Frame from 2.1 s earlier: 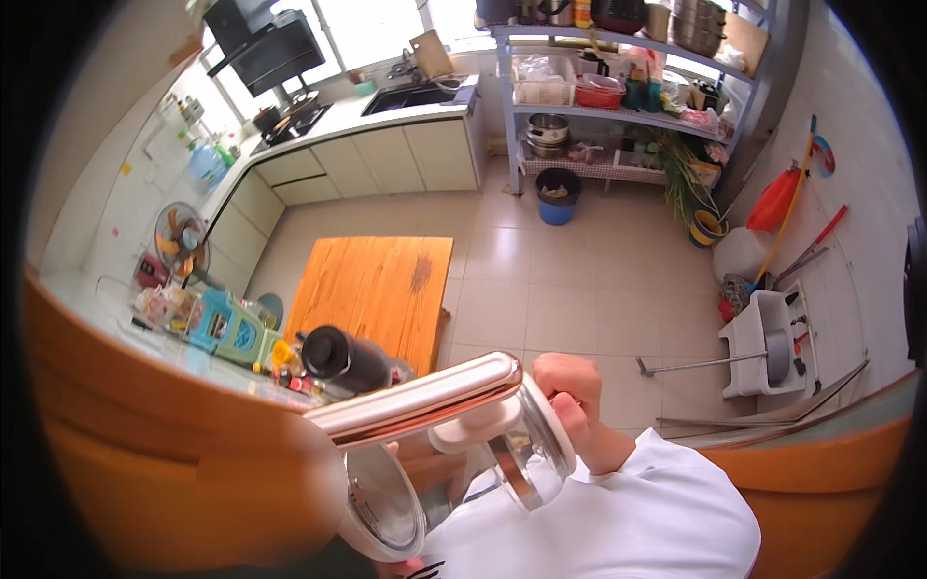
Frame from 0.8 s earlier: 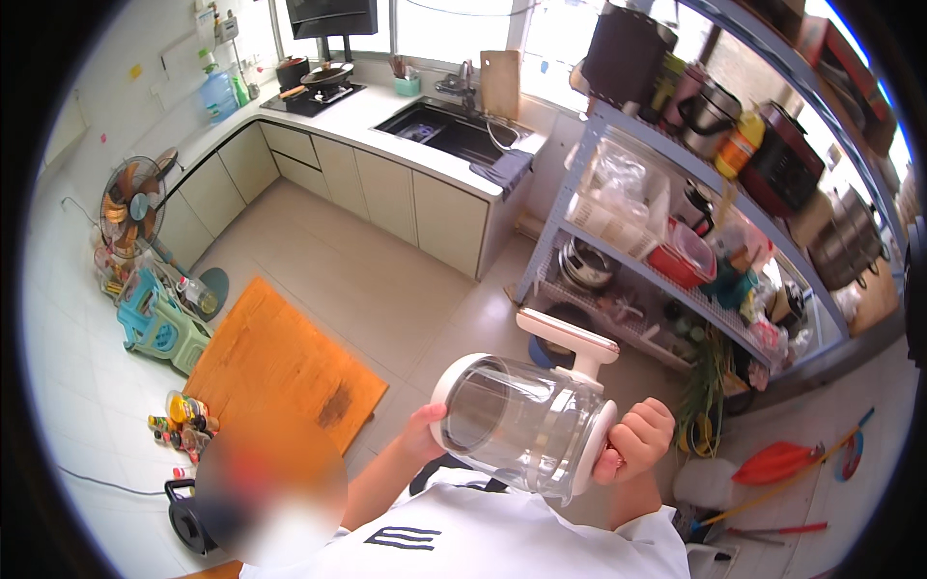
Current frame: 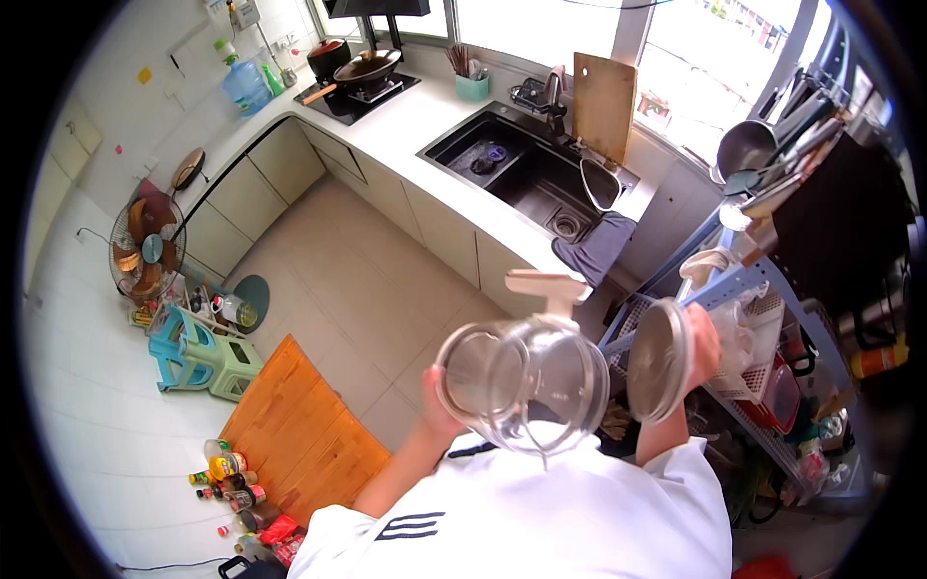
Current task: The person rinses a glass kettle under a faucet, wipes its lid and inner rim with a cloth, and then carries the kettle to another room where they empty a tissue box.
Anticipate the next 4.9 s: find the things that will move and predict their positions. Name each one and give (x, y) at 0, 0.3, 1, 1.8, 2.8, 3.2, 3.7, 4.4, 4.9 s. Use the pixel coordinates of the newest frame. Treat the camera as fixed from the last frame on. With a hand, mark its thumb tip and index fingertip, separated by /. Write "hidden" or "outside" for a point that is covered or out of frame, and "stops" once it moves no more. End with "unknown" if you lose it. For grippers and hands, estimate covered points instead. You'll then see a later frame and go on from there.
glass kettle: (521, 379) (462, 258) (411, 168) (381, 148) (504, 189) (534, 165) (542, 152) (541, 145) (536, 142)
round white kettle lid: (659, 360) (578, 230) (472, 175) (402, 146) stops
left hand: (432, 362)/(495, 344) (389, 246)/(450, 231) (361, 153)/(403, 150) (364, 128)/(399, 138) (503, 177)/(506, 196) (537, 124)/(544, 123) (549, 147)/(556, 145) (540, 122)/(546, 136) (534, 113)/(544, 133)
right hand: (668, 351)/(663, 340) (589, 227)/(581, 218) (447, 186)/(461, 190) (444, 91)/(431, 105) (547, 169)/(549, 175) (556, 175)/(561, 181) (554, 161)/(556, 171) (548, 156)/(553, 164) (540, 157)/(546, 162)

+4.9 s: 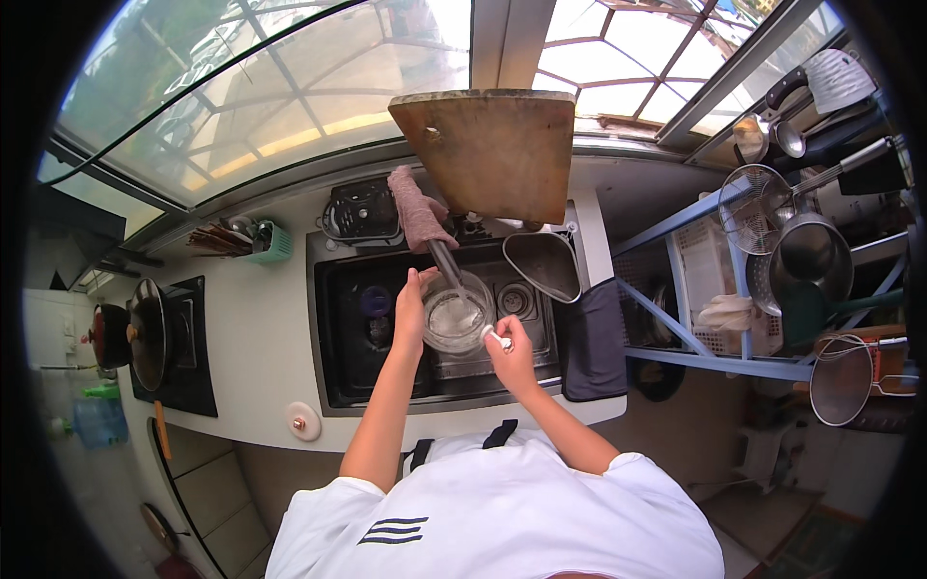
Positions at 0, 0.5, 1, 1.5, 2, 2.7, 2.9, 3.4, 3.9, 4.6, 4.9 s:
glass kettle: (456, 313) (469, 307) (473, 325) (469, 332) (472, 321) (478, 331) (475, 337) (471, 333) (475, 329) (518, 346) (576, 357)
left hand: (411, 269)/(440, 269) (431, 259)/(451, 261) (431, 275)/(454, 282) (429, 278)/(449, 284) (435, 270)/(458, 276) (442, 280)/(465, 290) (437, 286)/(460, 295) (435, 279)/(457, 289) (435, 274)/(461, 281) (375, 315)/(407, 312) (370, 327)/(398, 324)
right hand: (486, 336)/(499, 336) (494, 339)/(508, 343) (499, 350)/(514, 356) (499, 351)/(515, 358) (497, 352)/(511, 359) (505, 356)/(517, 364) (503, 353)/(517, 362) (501, 353)/(514, 361) (501, 353)/(515, 360) (510, 329)/(525, 315) (539, 338)/(545, 328)

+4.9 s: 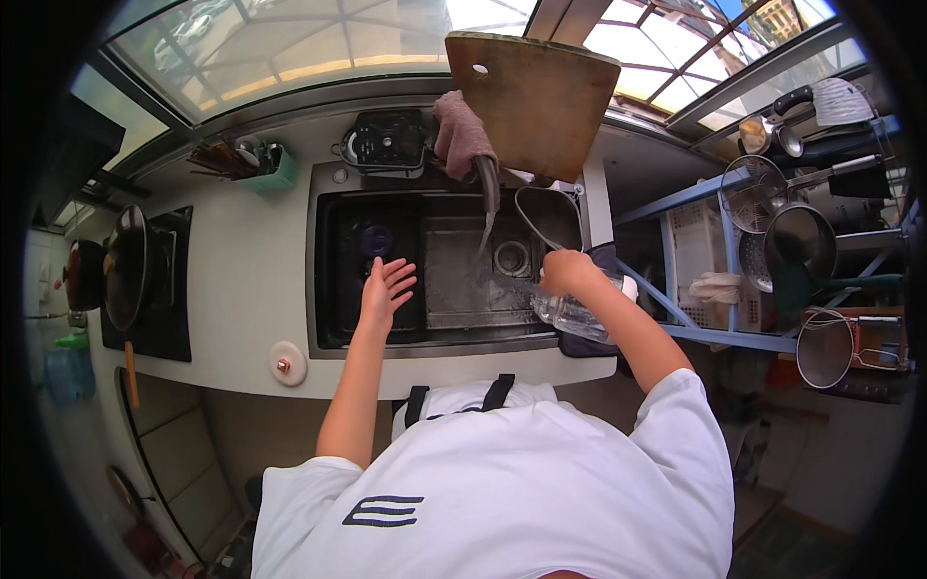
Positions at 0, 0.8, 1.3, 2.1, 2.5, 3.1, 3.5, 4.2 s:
glass kettle: (582, 308) (575, 309) (593, 308) (503, 267) (502, 265) (504, 271) (515, 269) (541, 277)
left hand: (379, 258)/(405, 260) (429, 287)/(440, 289) (432, 281)/(439, 282) (419, 283)/(428, 283) (480, 282)/(481, 253) (506, 237)/(490, 240) (513, 229)/(493, 243) (455, 266)/(446, 261)
right hand: (549, 285)/(553, 278) (572, 337)/(579, 316) (579, 330)/(586, 309) (512, 308)/(514, 294) (502, 305)/(503, 292) (508, 313)/(510, 300) (518, 309)/(522, 297) (552, 311)/(560, 301)

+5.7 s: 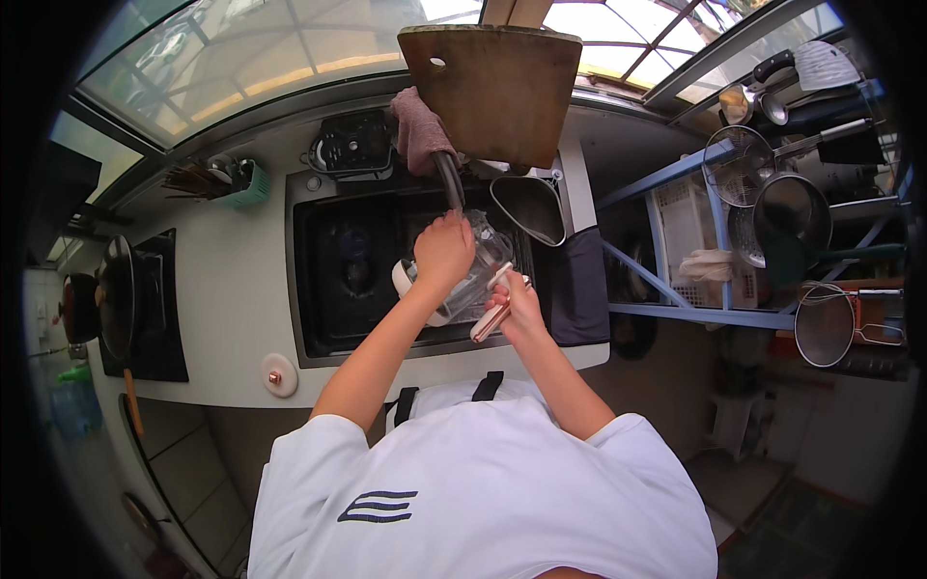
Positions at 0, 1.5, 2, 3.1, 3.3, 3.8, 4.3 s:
glass kettle: (461, 275) (506, 281) (507, 269) (471, 255) (469, 241) (449, 258) (457, 262)
left hand: (471, 219)/(456, 218) (413, 189)/(422, 194) (420, 182)/(426, 185) (402, 251)/(406, 239) (399, 253)/(403, 240) (382, 250)/(387, 239) (363, 229)/(382, 225)
right hand: (509, 269)/(500, 272) (534, 296)/(550, 297) (537, 300)/(555, 296) (495, 278)/(510, 283) (490, 274)/(503, 280) (483, 277)/(496, 282) (481, 286)/(495, 290)

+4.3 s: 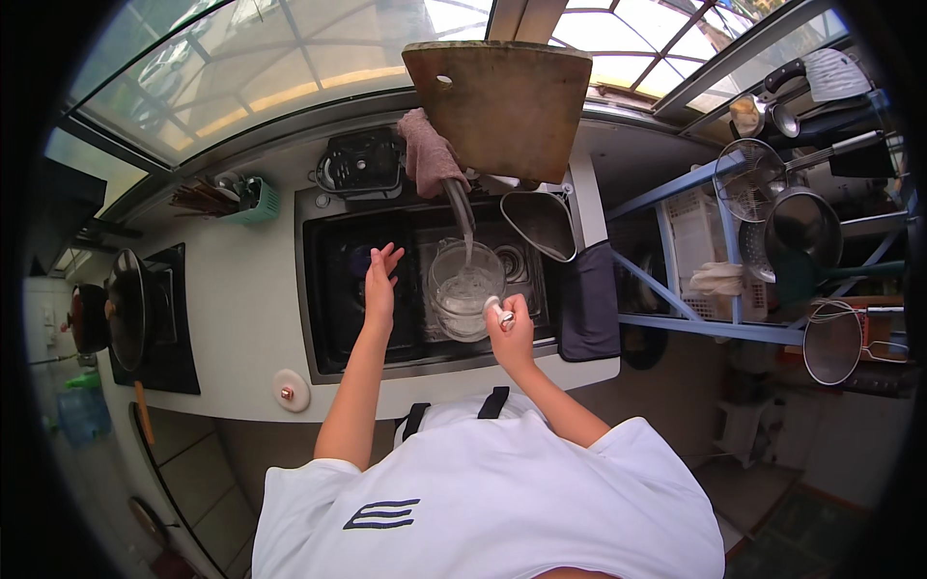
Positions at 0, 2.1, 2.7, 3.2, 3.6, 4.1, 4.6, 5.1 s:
glass kettle: (466, 288) (627, 323) (337, 320) (247, 321) stops
round white kettle lid: (291, 391) (285, 390) (249, 398) (202, 413) (221, 392) (404, 313) (474, 267) (480, 262)
left hand: (372, 249)/(391, 244) (306, 374)/(283, 367) (248, 381)/(250, 378) (214, 399)/(218, 383) (228, 367)/(245, 349) (391, 286)/(411, 286) (436, 251)/(459, 257) (444, 255)/(464, 261)
right hand: (491, 306)/(505, 309) (585, 292)/(589, 282) (378, 326)/(392, 311) (270, 331)/(280, 321) (324, 356)/(324, 322) (510, 253)/(501, 230) (462, 211)/(451, 204) (468, 263)/(481, 249)

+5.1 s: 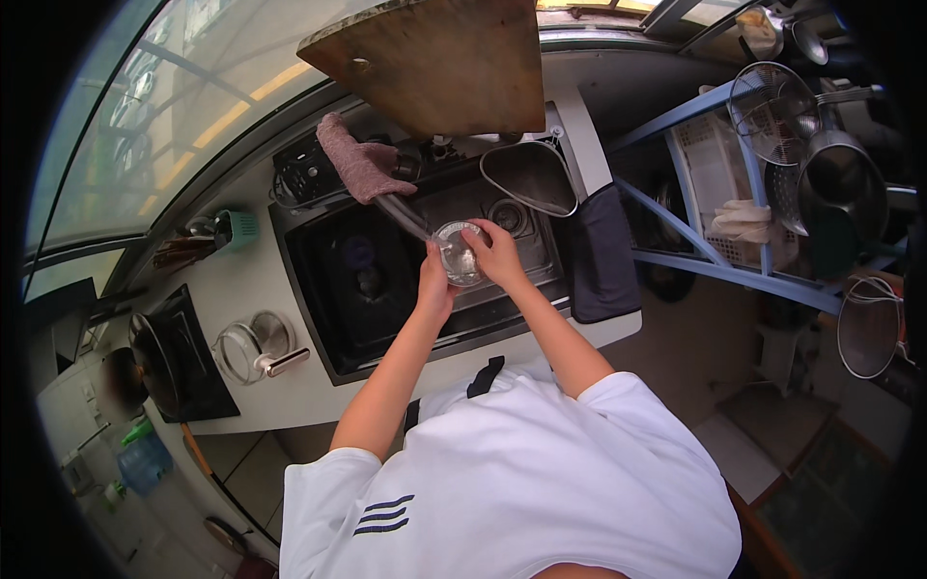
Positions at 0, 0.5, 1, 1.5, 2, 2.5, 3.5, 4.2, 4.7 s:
left hand: (427, 241)/(453, 238) (426, 246)/(452, 245) (420, 249)/(448, 246) (416, 243)/(443, 241) (444, 239)/(453, 236) (454, 239)/(448, 245) (436, 244)/(436, 242) (428, 247)/(427, 243) (443, 244)/(438, 240)
right hand: (454, 244)/(469, 221) (451, 237)/(466, 231) (455, 236)/(463, 235) (451, 237)/(461, 228) (460, 265)/(471, 241) (461, 276)/(460, 256) (470, 250)/(473, 227) (458, 246)/(457, 235) (456, 250)/(453, 240)

